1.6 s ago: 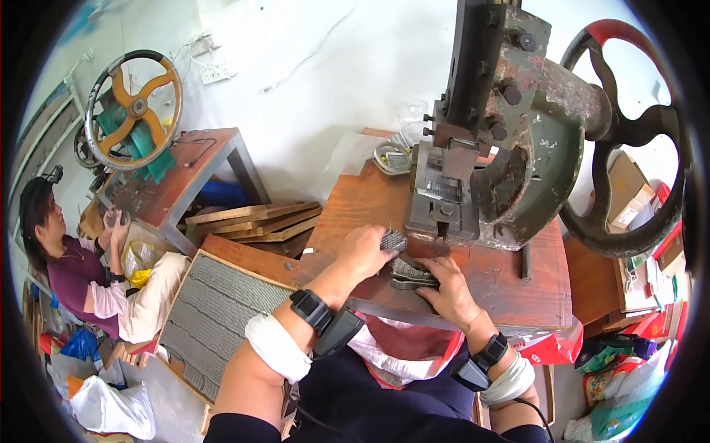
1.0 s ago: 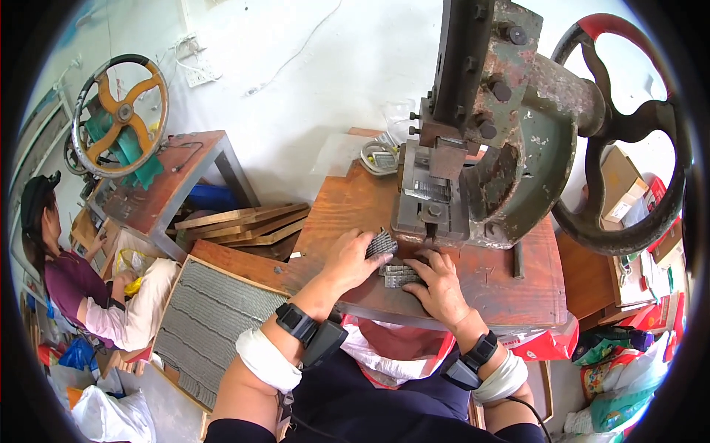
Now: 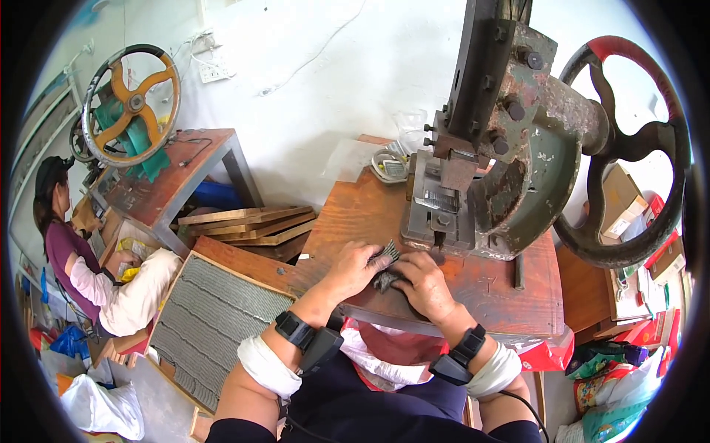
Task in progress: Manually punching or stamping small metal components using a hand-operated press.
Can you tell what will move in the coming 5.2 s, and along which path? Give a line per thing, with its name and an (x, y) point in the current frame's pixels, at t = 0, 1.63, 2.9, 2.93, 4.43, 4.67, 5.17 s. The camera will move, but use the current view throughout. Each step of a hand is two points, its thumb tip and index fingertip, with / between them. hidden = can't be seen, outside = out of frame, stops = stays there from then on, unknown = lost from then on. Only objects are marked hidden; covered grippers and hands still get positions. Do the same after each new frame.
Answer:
bundle of grey metal strips: (385, 256) (380, 263) (370, 249) (373, 239) (447, 202) stops
left hand: (385, 270)/(379, 249) (378, 284)/(371, 255) (375, 261)/(360, 245) (384, 251)/(368, 235) (427, 197)/(436, 177) stops
right hand: (398, 287)/(395, 266) (392, 282)/(389, 253) (433, 307)/(436, 285) (434, 307)/(437, 286) (441, 209)/(462, 178) (445, 213)/(465, 181) (446, 212)/(461, 182)

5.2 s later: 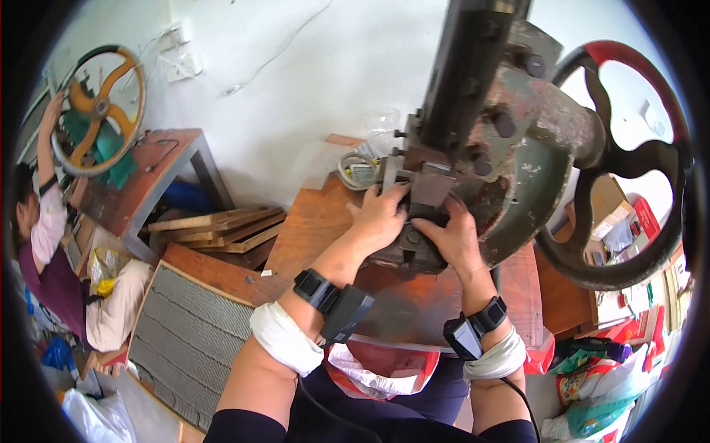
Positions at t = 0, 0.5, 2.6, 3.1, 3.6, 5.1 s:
bundle of grey metal strips: (425, 213) (424, 211) (420, 214) (395, 190) (334, 281) (315, 311)
left hand: (404, 208)/(409, 188) (403, 210)/(413, 190) (424, 237)/(420, 192) (417, 207)/(399, 198) (350, 288)/(336, 273) (289, 290)/(330, 299)

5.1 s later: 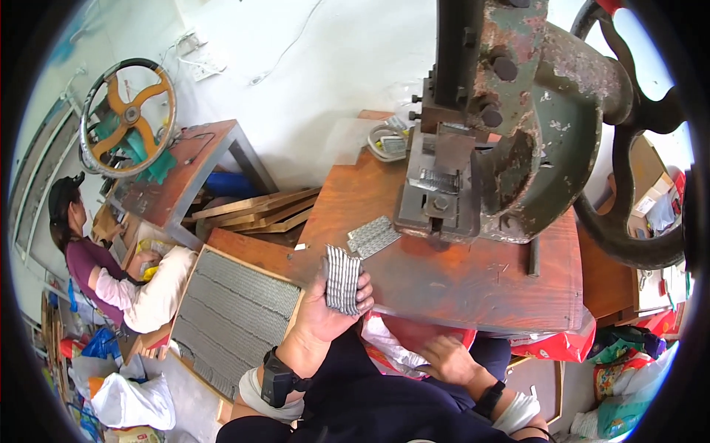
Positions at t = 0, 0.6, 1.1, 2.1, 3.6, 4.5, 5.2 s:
bundle of grey metal strips: (343, 280) (406, 348) hidden hidden hidden hidden hidden
bundle of grey metal strips: hidden hidden hidden (207, 366) (203, 365) (377, 262) (393, 251)
red and white woven sack: (413, 346) (416, 344) (422, 338) (405, 336) (406, 339) (388, 350) (405, 348)
left hand: (317, 259)/(358, 268) (409, 354)/(399, 340) (369, 243)/(342, 219) (209, 379)/(206, 367) (210, 382)/(204, 369) (363, 292)/(355, 268) (387, 269)/(380, 245)
right hand: (426, 365)/(424, 347) (420, 381)/(414, 368) (428, 376)/(423, 363) (422, 371)/(415, 357) (411, 374)/(411, 363) (420, 368)/(418, 346) (410, 275)/(413, 236)

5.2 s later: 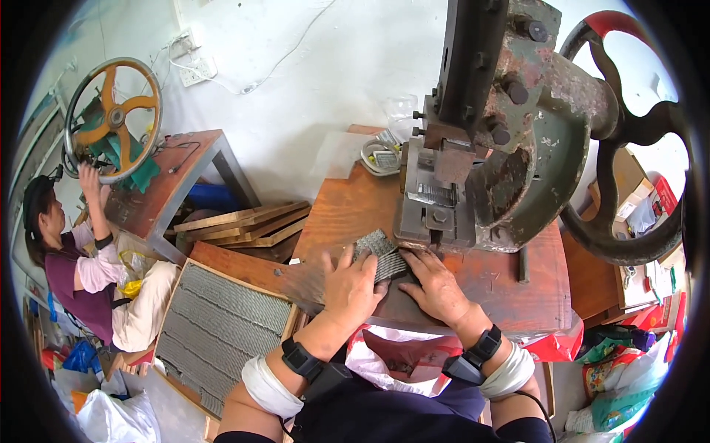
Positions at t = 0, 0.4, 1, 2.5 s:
bundle of grey metal strips: (387, 265) (387, 274) (383, 272) (445, 194)
left hand: (381, 282)/(374, 259) (384, 289)/(380, 255) (381, 287)/(371, 259) (417, 190)/(428, 167)
right hand: (404, 287)/(407, 249) (401, 289)/(398, 249) (419, 300)/(425, 262) (437, 208)/(456, 166)

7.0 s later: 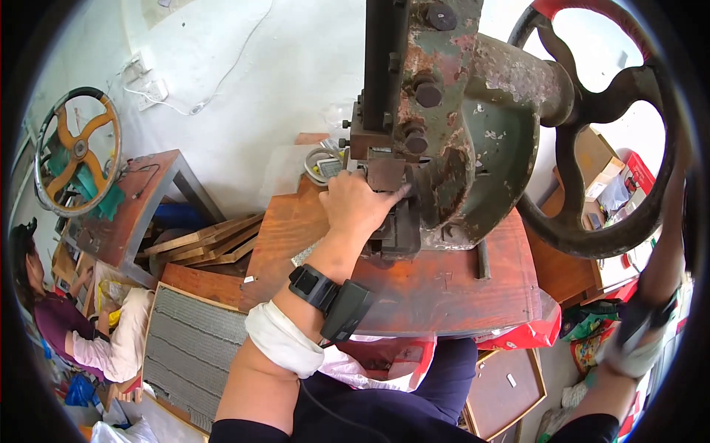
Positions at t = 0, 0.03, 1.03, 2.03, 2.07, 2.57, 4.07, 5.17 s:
bundle of grey metal strips: hidden hidden (334, 270) (355, 275) (353, 276) (310, 322) hidden hidden
small bunch of metal offcuts: hidden hidden (418, 177) (430, 283) (429, 283) (429, 283) hidden hidden
left hand: (398, 191)/(370, 187) (394, 191)/(368, 188) (343, 292)/(329, 276) (360, 289)/(342, 267) (359, 288)/(341, 265) (290, 298)/(322, 306) (333, 275)/(327, 270) (194, 416)/(188, 420)

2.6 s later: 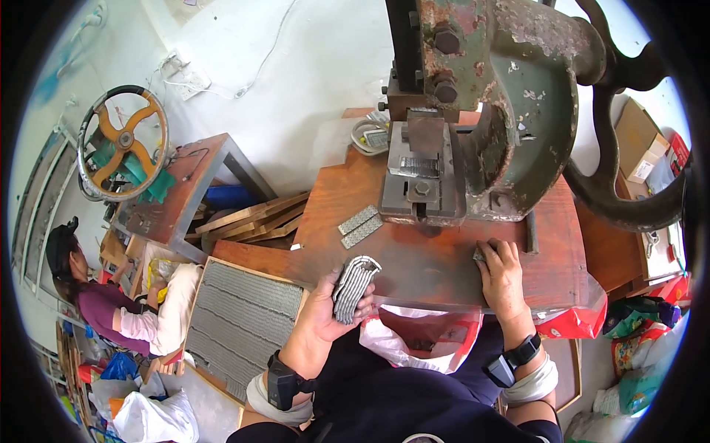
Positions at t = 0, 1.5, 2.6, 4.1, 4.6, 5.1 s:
bundle of grey metal strips: hidden hidden (244, 385) (245, 387) (246, 389) (223, 387)
left hand: (334, 263)/(367, 272) (381, 242)/(376, 237) (230, 383)/(223, 386) (242, 396)/(239, 383) (244, 398)/(238, 387) (232, 397)/(220, 382)
right hand: (484, 263)/(484, 242) (462, 322)/(454, 310) (465, 272)/(470, 263) (488, 259)/(486, 251) (487, 261)/(485, 252) (473, 271)/(471, 265)

